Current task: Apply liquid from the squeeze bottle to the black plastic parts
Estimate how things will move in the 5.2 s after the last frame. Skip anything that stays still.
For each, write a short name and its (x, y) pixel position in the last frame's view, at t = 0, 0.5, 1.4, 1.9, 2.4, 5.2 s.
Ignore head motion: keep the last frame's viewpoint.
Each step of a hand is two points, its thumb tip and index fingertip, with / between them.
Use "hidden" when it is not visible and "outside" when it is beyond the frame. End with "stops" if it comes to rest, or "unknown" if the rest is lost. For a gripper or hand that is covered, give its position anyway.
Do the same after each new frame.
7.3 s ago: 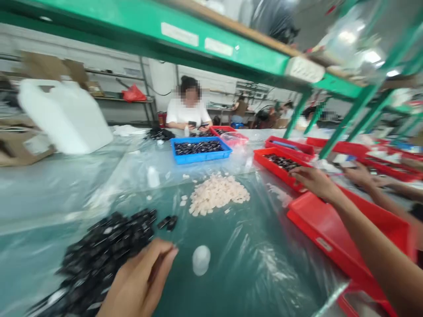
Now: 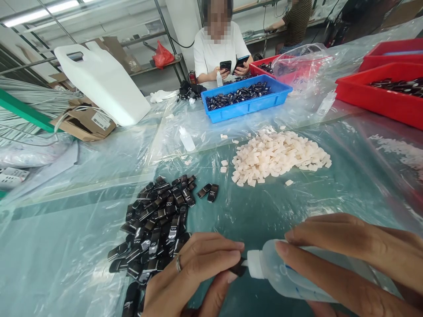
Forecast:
small translucent squeeze bottle: hidden (311, 231) (259, 279) stops
black plastic part: hidden hidden (202, 283) hidden hidden outside

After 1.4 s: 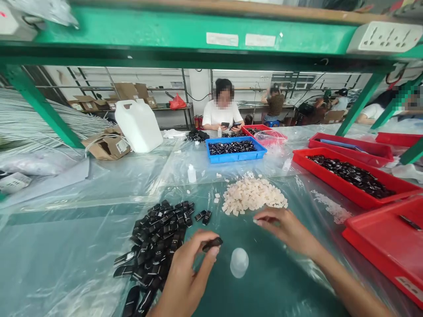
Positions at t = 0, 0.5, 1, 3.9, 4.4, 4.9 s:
black plastic part: (212, 244) (214, 275) (208, 290) (216, 290) (202, 260) (202, 255)
small white plastic insert: (256, 221) (230, 275) (222, 292) hidden hidden hidden
left hand: (217, 245)/(222, 243) (218, 276)/(229, 275) (209, 294)/(224, 299) (231, 293)/(226, 301) (211, 257)/(220, 262) (210, 251)/(215, 260)
right hand: (255, 223)/(255, 226) (228, 274)/(232, 281) (217, 298)/(226, 298) (303, 200)/(303, 195) (252, 220)/(259, 220) (214, 257)/(212, 256)

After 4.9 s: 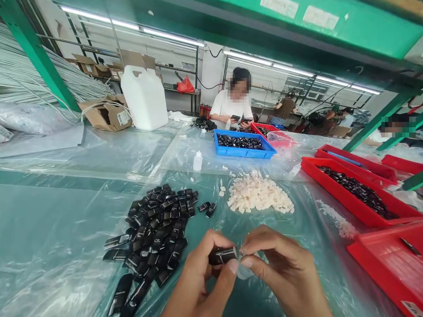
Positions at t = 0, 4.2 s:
black plastic part: (223, 255) (213, 265)
left hand: (238, 253)/(235, 262) (242, 259)/(213, 270)
right hand: (240, 260)/(241, 260) (253, 264)/(242, 267)

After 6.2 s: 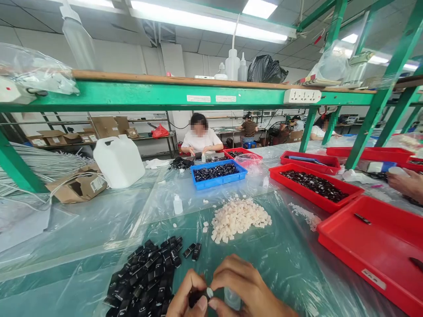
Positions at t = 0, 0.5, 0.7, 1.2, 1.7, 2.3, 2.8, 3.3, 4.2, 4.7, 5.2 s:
small translucent squeeze bottle: (232, 298) (232, 298) (232, 298) (232, 298) (229, 297) (234, 267) (235, 267) (236, 260) (242, 276) (242, 267) (243, 259)
black plastic part: (200, 297) (258, 221) (299, 218) hidden hidden hidden hidden hidden hidden hidden hidden
black plastic part: (196, 251) (196, 251) (196, 251) (196, 251) (198, 259) (210, 268) (209, 270) (207, 273) (213, 281) (215, 283) hidden
right hand: (210, 302)/(211, 297) (266, 225)/(265, 229) (298, 206)/(302, 209) (270, 216)/(266, 217) (241, 314)/(224, 290) (232, 284)/(228, 262) (239, 288)/(230, 253) (237, 276)/(229, 252) (249, 289)/(232, 263) unknown

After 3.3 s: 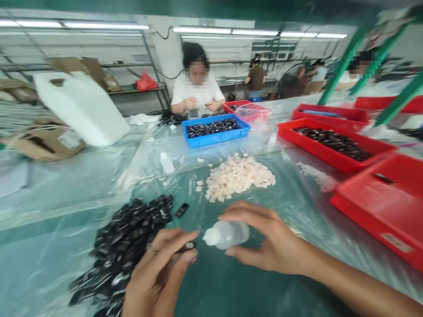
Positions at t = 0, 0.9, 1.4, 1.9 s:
small translucent squeeze bottle: (227, 234) (235, 253) (237, 245) (239, 237)
black plastic part: (187, 247) (195, 255) (198, 257) hidden
right hand: (227, 254)/(218, 225) (242, 266)/(221, 239) unknown

